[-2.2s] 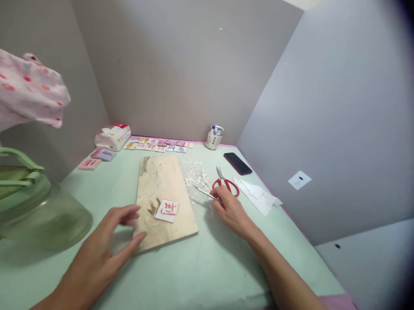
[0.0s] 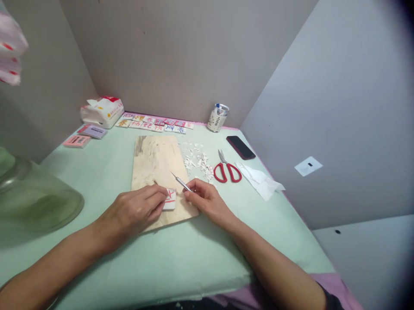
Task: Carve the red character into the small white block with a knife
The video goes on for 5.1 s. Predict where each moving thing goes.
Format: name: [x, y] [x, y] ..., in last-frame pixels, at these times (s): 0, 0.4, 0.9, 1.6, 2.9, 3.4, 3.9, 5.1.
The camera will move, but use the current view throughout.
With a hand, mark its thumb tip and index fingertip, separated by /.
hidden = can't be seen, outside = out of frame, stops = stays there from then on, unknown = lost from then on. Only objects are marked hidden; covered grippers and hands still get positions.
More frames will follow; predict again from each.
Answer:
small white block with red character: [169, 199] [167, 199] [175, 208] [177, 191] [168, 203] stops
silver craft knife: [186, 187] [188, 187] [188, 192] [199, 179] [182, 187] [191, 192] [192, 201] [188, 220]
left hand: [162, 200]/[167, 201] [158, 201]/[167, 199] [166, 212]/[175, 203] [157, 196]/[161, 198] [159, 205]/[169, 189] [159, 210]/[166, 184] stops
right hand: [184, 194]/[185, 195] [183, 193]/[186, 196] [176, 200]/[175, 197] [185, 191]/[183, 183] [183, 193]/[178, 194] [204, 193]/[181, 182] [185, 201]/[172, 198] [177, 205]/[178, 217]

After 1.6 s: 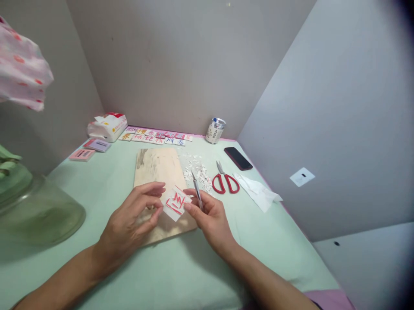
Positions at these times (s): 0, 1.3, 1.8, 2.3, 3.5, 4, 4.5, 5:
small white block with red character: [177, 203] [168, 216] stops
silver craft knife: [197, 191] [181, 199] [189, 204] [191, 213] [186, 232] [184, 237] [183, 241] [183, 243]
left hand: [158, 208]/[161, 210] [159, 217]/[169, 201] [159, 223]/[166, 196] [162, 224]/[166, 195] stops
right hand: [184, 203]/[182, 195] [182, 205]/[178, 207] [201, 205]/[180, 195] [184, 213]/[171, 210] [176, 217]/[178, 229] [177, 221]/[176, 232] [177, 227]/[176, 238] [177, 229]/[178, 240]

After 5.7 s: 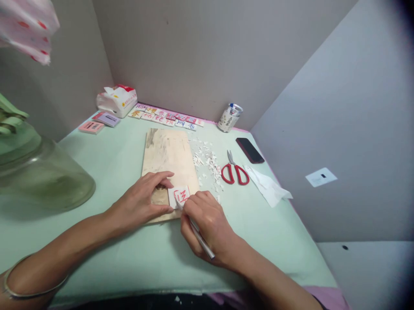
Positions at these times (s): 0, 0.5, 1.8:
right hand: [189, 217]/[193, 228] [187, 219]/[188, 232] [186, 212]/[184, 226]

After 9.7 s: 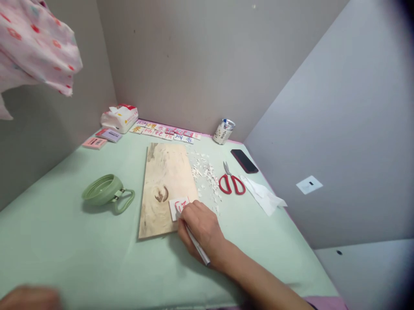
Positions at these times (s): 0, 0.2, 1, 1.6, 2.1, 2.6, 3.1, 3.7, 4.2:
small white block with red character: [180, 208] [180, 208] [178, 211] [179, 211] [180, 211] [179, 216] stops
silver craft knife: [194, 239] [195, 242] [198, 249] [208, 228] [211, 215] [194, 214] stops
right hand: [185, 219]/[184, 233] [184, 221]/[185, 235] [186, 228]/[187, 243] [195, 211]/[195, 219] [192, 209]/[191, 201] [179, 230]/[181, 203] [178, 227]/[183, 205] stops

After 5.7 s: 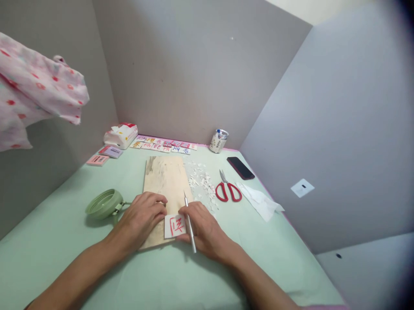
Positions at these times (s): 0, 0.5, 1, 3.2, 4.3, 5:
translucent green water bottle: hidden hidden hidden hidden [60, 158] [91, 161]
silver craft knife: [190, 224] [190, 224] [189, 223] [131, 214] stops

